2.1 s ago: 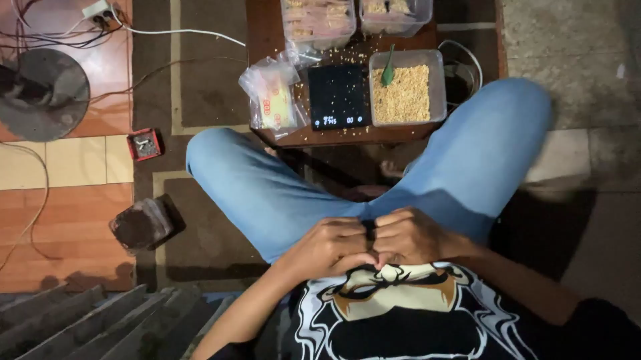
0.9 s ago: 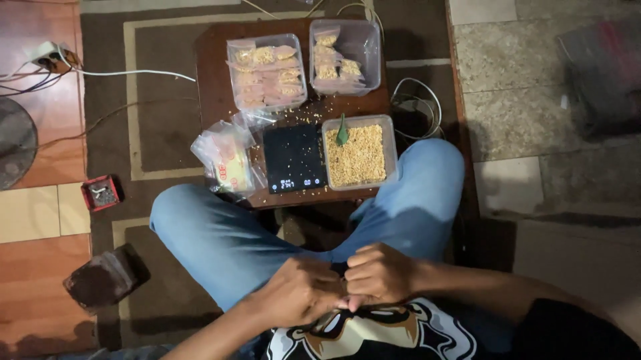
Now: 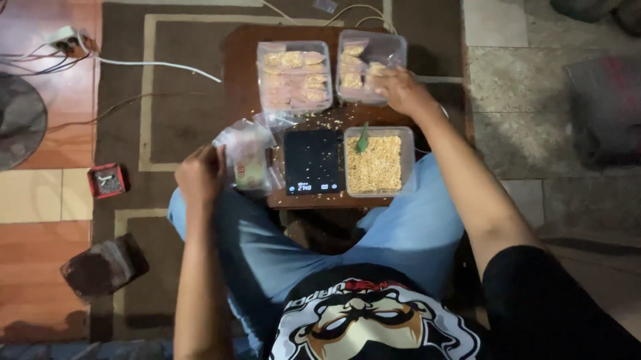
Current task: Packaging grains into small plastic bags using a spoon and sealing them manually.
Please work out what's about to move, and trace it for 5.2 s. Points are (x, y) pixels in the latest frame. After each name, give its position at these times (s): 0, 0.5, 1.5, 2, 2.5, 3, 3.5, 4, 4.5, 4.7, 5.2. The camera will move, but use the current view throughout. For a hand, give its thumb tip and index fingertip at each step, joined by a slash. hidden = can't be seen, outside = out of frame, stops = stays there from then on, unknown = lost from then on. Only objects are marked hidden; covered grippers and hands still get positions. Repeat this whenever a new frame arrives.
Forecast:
small clear zip bag: hidden hidden hidden (261, 130) (286, 119) (295, 162) (304, 180) (292, 180) (301, 197) (305, 203) (300, 191)
left hand: (224, 148)/(214, 165) (228, 146)/(221, 158) (227, 153)/(223, 152) (231, 139)/(236, 123) (263, 164)/(263, 144) (286, 167)/(291, 165) (298, 185)/(296, 184) (289, 177)/(292, 176) (298, 191)/(314, 187) (299, 195)/(316, 194) (303, 195)/(308, 188)
right hand: (377, 89)/(372, 83) (266, 142)/(261, 129) (276, 124)/(273, 121) (272, 137)/(278, 132) (293, 115)/(292, 117) (304, 159)/(308, 160) (305, 178)/(290, 176) (295, 188)/(299, 186) (308, 202)/(310, 200) (303, 218)/(310, 207) (306, 208)/(308, 205)

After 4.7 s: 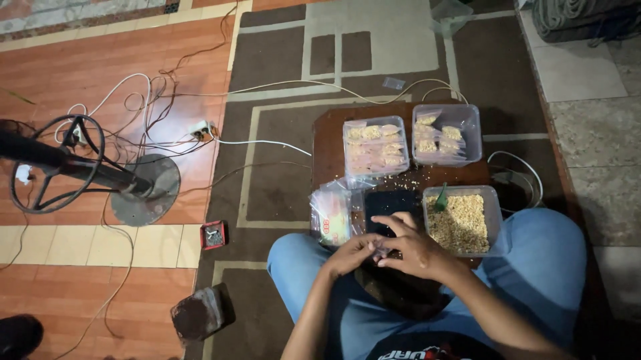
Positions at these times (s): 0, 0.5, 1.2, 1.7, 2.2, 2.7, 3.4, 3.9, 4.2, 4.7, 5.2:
small clear zip bag: (381, 249) (375, 238) (353, 217) (368, 221) stops
green plastic spoon: (442, 199) (442, 199) (442, 199) (432, 195) (456, 199) (444, 194) (452, 195) (413, 203) (384, 212) (443, 190) (441, 194)
left hand: (375, 242)/(390, 241) (378, 242)/(382, 236) (353, 218)/(358, 214) (372, 229)/(369, 217) (368, 228)/(366, 218) (369, 229)/(365, 214) (372, 230)/(368, 212) (381, 238)/(372, 211) stops
right hand: (381, 264)/(387, 253) (383, 254)/(385, 251) (457, 201)/(457, 199) (429, 201)/(430, 194) (457, 205)/(458, 201) (446, 196)/(444, 194) (457, 194)/(454, 194) (418, 199)/(416, 199) (388, 213)/(383, 210) (454, 189)/(452, 186) (448, 194)/(440, 194)

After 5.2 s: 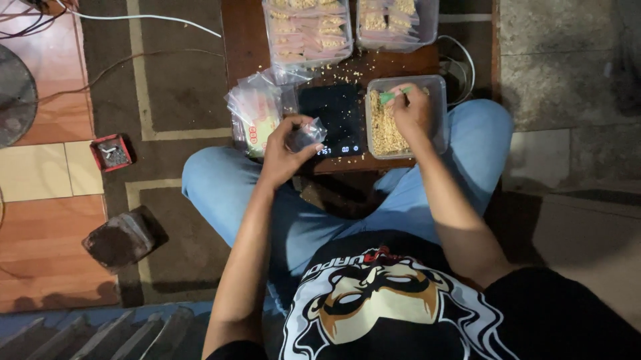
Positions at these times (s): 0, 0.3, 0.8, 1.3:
green plastic spoon: (393, 95) (405, 97) (415, 93) (342, 119)
right hand: (398, 94)/(389, 95) (416, 91)/(408, 90) (425, 88)/(419, 88) (352, 110)/(346, 112)

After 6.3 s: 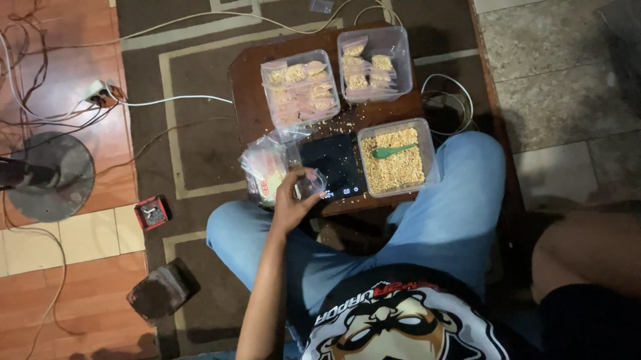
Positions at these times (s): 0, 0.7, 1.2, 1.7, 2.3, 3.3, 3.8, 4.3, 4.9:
small clear zip bag: (311, 184) (301, 172) (302, 173) (310, 160) (316, 164) (321, 165) stops
green plastic spoon: (392, 151) (387, 149) (383, 144) (386, 137) (379, 137) (352, 148) (368, 132) (387, 140) (353, 149)
left hand: (326, 196)/(312, 176) (319, 179)/(300, 163) (321, 182)/(302, 164) (325, 170)/(309, 149) (330, 173)/(314, 152) (335, 176)/(320, 156) stops
right hand: (583, 47)/(583, 46) (393, 148)/(392, 138) (394, 136)/(396, 142) (404, 138)/(400, 134) (389, 134)/(386, 133) (369, 144)/(364, 142) (384, 127)/(381, 127) (402, 136)/(398, 137) (369, 143)/(364, 142)

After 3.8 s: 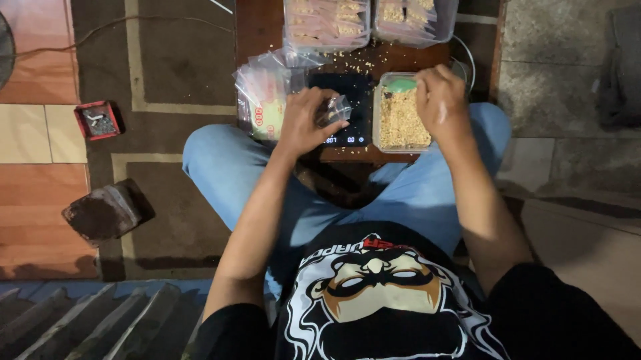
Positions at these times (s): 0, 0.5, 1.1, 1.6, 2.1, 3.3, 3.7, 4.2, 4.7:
green plastic spoon: (405, 85) (406, 100) (379, 101) (385, 94) (403, 104) (413, 97) (409, 107) (396, 105) (357, 111)
right hand: (417, 84)/(413, 83) (419, 100)/(413, 100) (394, 98)/(387, 96) (401, 92)/(399, 94) (413, 105)/(409, 105) (420, 95)/(420, 94) (418, 107)/(412, 105) (408, 107)/(401, 104) (372, 107)/(365, 107)

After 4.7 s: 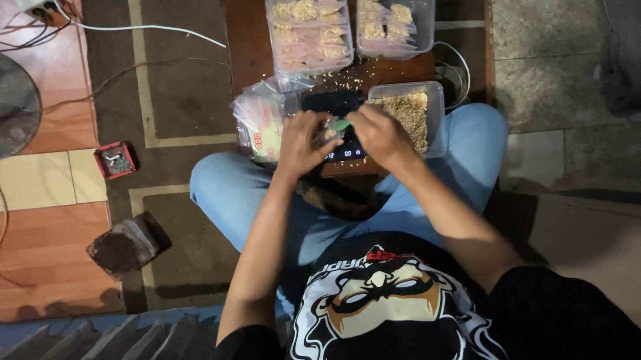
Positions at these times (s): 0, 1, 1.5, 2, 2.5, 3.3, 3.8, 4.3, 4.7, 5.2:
green plastic spoon: (342, 124) (394, 115) (366, 118) (401, 103) (393, 113) (370, 110) (384, 112) (387, 111) (360, 118) (382, 114)
right hand: (356, 119)/(350, 119) (407, 113)/(403, 111) (385, 115)/(377, 113) (414, 103)/(411, 103) (406, 113)/(399, 111) (386, 109)/(381, 108) (396, 110)/(392, 113) (401, 110)/(394, 109) (377, 115)/(371, 114) (393, 112)/(393, 115)

